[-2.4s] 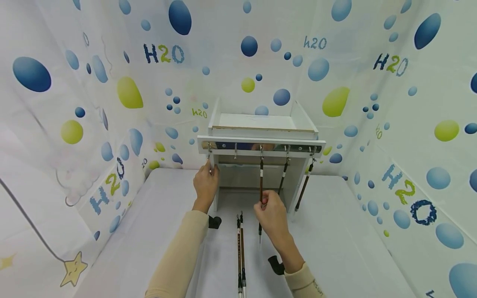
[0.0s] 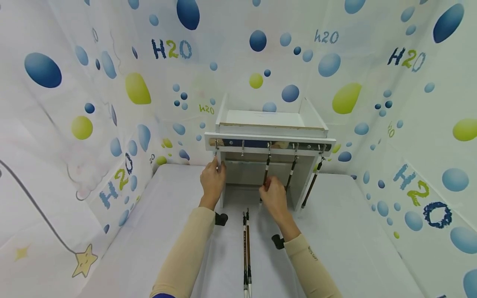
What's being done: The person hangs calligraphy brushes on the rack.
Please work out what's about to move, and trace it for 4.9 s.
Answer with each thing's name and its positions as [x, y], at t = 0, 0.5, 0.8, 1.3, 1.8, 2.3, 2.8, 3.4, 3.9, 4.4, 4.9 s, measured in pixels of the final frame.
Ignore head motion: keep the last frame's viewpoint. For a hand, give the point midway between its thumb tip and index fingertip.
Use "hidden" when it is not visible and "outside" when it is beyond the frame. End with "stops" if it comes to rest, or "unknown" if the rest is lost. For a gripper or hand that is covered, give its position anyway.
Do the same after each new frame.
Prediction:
left hand: [216, 161] [215, 160] [216, 161] [216, 162] [216, 163] [217, 161] [217, 158] [223, 191] [237, 229] [239, 237] [240, 238]
right hand: [259, 185] [262, 180] [270, 173] [305, 149] [321, 140] stops

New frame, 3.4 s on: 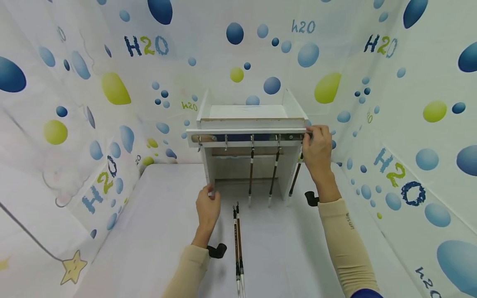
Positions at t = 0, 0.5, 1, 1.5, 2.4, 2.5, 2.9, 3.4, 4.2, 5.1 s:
dark brown calligraphy brush: [236, 248] [236, 248] [236, 248] [236, 247] [235, 246] [234, 243] [232, 234] [229, 220] [226, 204] [225, 201]
left hand: [210, 187] [226, 224] [228, 232] [230, 233] [230, 230] [229, 228] [227, 216] [226, 204] [221, 190] [220, 184]

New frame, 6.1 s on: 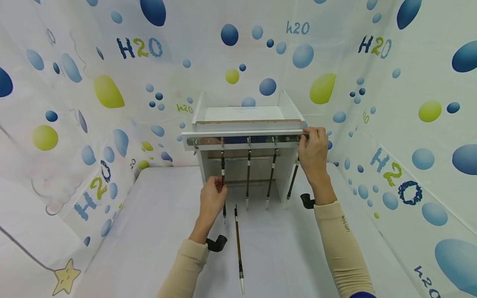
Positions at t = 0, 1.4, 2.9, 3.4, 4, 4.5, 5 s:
left hand: [218, 183] [220, 179] [229, 222] [232, 229] [232, 233] [232, 234] [231, 228]

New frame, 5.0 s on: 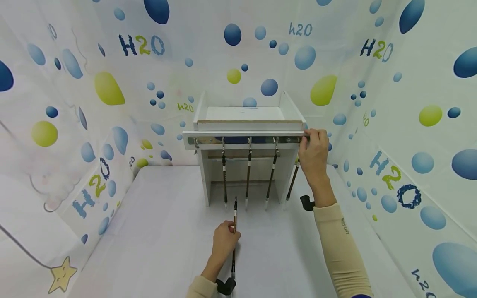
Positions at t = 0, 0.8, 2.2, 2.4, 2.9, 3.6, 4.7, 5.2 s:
light brown calligraphy brush: [234, 244] [232, 236] [210, 213] [207, 210] [204, 207] [200, 205] [200, 200] [201, 192]
left hand: [230, 228] [229, 219] [203, 200] [199, 196] [195, 192] [191, 189] [193, 189] [194, 186]

